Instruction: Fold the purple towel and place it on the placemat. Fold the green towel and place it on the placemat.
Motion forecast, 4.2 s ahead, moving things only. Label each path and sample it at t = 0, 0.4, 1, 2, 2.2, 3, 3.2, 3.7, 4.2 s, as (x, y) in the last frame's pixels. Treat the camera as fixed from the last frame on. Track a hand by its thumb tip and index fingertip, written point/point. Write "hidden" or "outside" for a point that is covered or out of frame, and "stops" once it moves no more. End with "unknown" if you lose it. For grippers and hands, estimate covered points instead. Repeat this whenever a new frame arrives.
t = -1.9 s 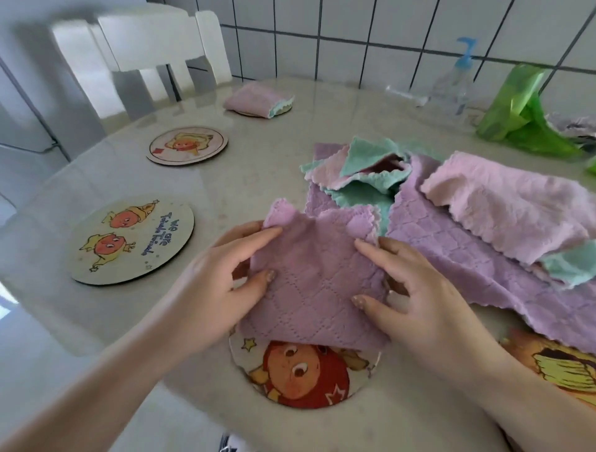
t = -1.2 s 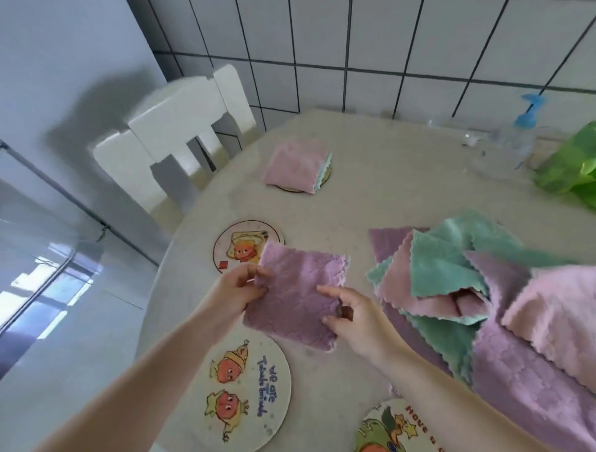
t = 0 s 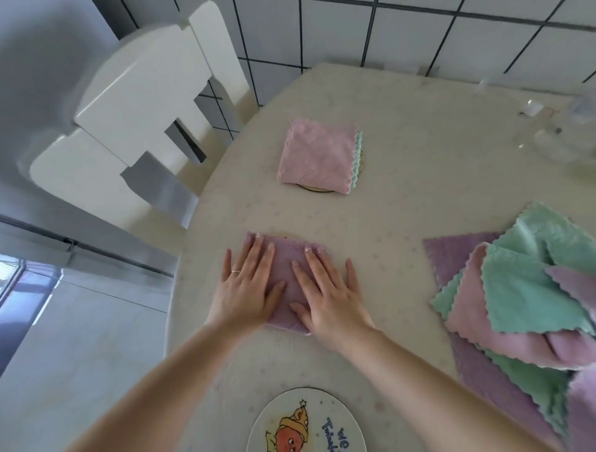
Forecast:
green towel with pink reverse: outside outside outside outside outside outside outside (416, 399) (385, 441)
left hand: (280, 282)/(266, 249) (280, 270)/(265, 241) (522, 368)/(518, 351) outside outside unknown
right hand: (295, 304)/(303, 272) (316, 294)/(324, 249) (537, 395)/(527, 360) outside outside unknown

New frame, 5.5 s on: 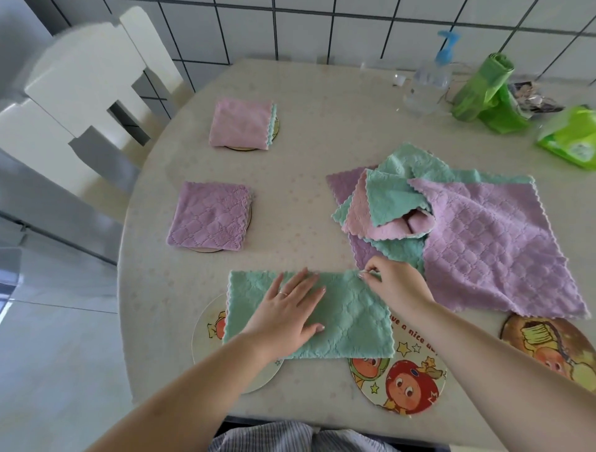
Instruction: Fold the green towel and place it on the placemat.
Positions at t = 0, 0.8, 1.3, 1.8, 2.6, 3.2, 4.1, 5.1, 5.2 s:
green towel with pink reverse: (312, 314) (313, 315) (305, 314) (305, 313) (327, 347) (325, 363) (328, 340) (329, 304) (329, 305)
left hand: (321, 323)/(317, 290) (287, 329)/(280, 293) (314, 371)/(314, 361) (303, 345)/(314, 330) (304, 340)/(297, 297) (293, 384)/(301, 357) (289, 370)/(308, 348) (296, 289)/(288, 276) (298, 295)/(295, 287)
right hand: (363, 271)/(369, 274) (350, 323)/(359, 291) (312, 268)/(306, 259) (320, 280)/(327, 284) (363, 342)/(348, 300) (365, 398)/(360, 356) (373, 389)/(357, 374) (359, 298)/(369, 274) (360, 291)/(369, 272)

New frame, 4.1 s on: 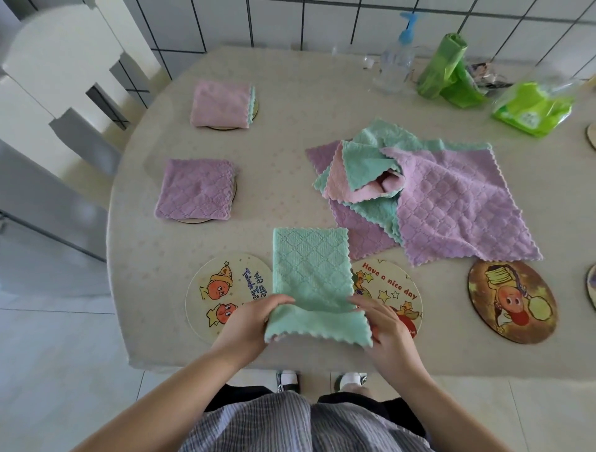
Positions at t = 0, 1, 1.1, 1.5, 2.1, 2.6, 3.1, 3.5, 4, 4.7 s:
green towel with pink reverse: (315, 289) (313, 261) (314, 261) (314, 261) (314, 261) (313, 262) (314, 261) (314, 263) (311, 263) (247, 289)
left hand: (280, 319)/(296, 298) (283, 248)/(275, 237) (284, 253)/(281, 246) (282, 264)/(285, 240) (284, 262)/(286, 237) (283, 263)/(276, 233) (323, 266)/(317, 236) (314, 265)/(296, 229) (277, 263)/(282, 249) (208, 288)/(216, 271)
right hand: (357, 327)/(342, 315) (341, 253)/(349, 232) (342, 246)/(349, 231) (347, 230)/(346, 229) (339, 224)/(338, 225) (342, 226)/(346, 233) (337, 228)/(339, 218) (330, 268)/(333, 244) (340, 268)/(335, 250) (279, 288)/(270, 271)

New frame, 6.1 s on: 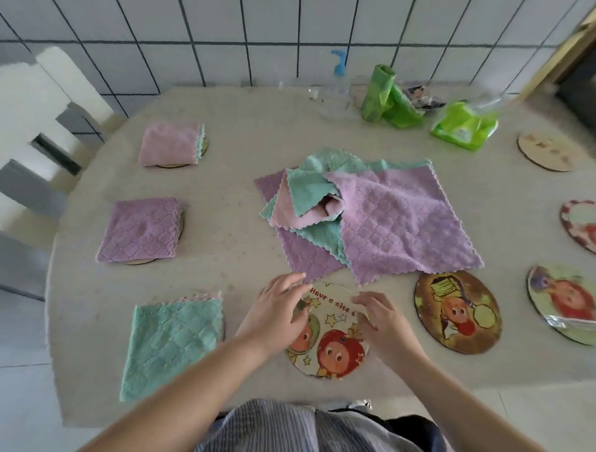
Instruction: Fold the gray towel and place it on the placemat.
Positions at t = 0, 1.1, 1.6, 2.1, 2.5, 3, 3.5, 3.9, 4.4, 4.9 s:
gray towel with purple reverse: (402, 222) (406, 212) (440, 147) (423, 237) (436, 289) (437, 308) (433, 302) (429, 302) (433, 298) (428, 301)
left hand: (312, 303)/(314, 273) (404, 269)/(382, 243) (418, 152)/(416, 124) (396, 289)/(409, 289) (405, 315)/(406, 321) (387, 296)/(383, 302) (377, 273)/(373, 286) (372, 273)/(367, 287) (445, 304)/(440, 280) (420, 333)/(398, 301)
right hand: (359, 314)/(349, 300) (486, 263)/(475, 241) (554, 150)/(550, 127) (522, 291)/(519, 283) (530, 301)/(533, 304) (509, 278)/(506, 280) (494, 257)/(491, 260) (486, 251)/(483, 257) (456, 303)/(439, 278) (476, 309)/(462, 283)

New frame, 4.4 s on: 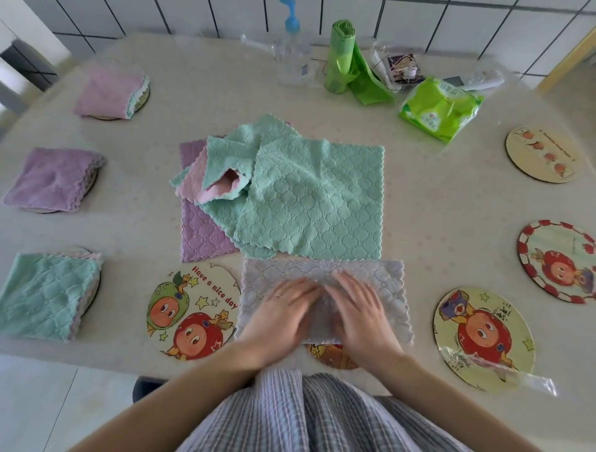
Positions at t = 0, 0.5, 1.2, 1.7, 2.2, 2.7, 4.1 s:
gray towel with purple reverse: (324, 300) (323, 302) (320, 303) (320, 303) (347, 302) (353, 290) (347, 304)
left hand: (312, 310)/(322, 283) (286, 333)/(281, 296) (326, 334)/(334, 319) (310, 347)/(321, 332) (294, 306)/(309, 301) (307, 262)/(330, 247) (303, 347)/(319, 332)
right hand: (336, 311)/(327, 280) (356, 321)/(361, 291) (323, 269)/(319, 256) (323, 270)/(323, 264) (365, 265)/(370, 264) (386, 278)/(381, 245) (383, 370)/(361, 346)

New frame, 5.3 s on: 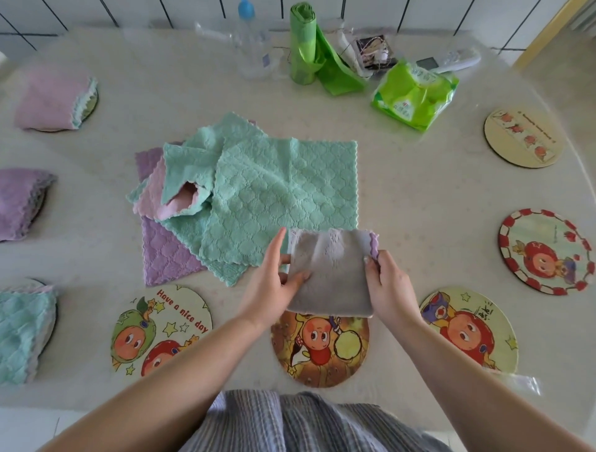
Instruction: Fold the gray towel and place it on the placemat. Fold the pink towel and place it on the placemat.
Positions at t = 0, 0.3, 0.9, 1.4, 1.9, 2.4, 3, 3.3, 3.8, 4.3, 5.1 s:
gray towel with purple reverse: (331, 272) (329, 268) (329, 266) (329, 266) (326, 268) (325, 268) (307, 285) (249, 294) (151, 331) (152, 340) (161, 339)
left hand: (309, 271)/(282, 224) (303, 264)/(305, 245) (317, 276)/(297, 237) (309, 267)/(296, 231) (321, 265)/(307, 222) (286, 271)/(281, 250) (274, 285)/(275, 271) (213, 298)/(217, 283) (117, 331)/(122, 326) (117, 341)/(124, 331) (147, 343)/(159, 307)
right hand: (369, 255)/(367, 270) (361, 250)/(365, 250) (356, 248)/(359, 254) (371, 250)/(371, 246) (337, 263)/(348, 230) (357, 284)/(367, 250) (345, 287)/(350, 278) (284, 288)/(290, 280) (194, 322)/(176, 326) (193, 333)/(180, 330) (187, 348)/(205, 300)

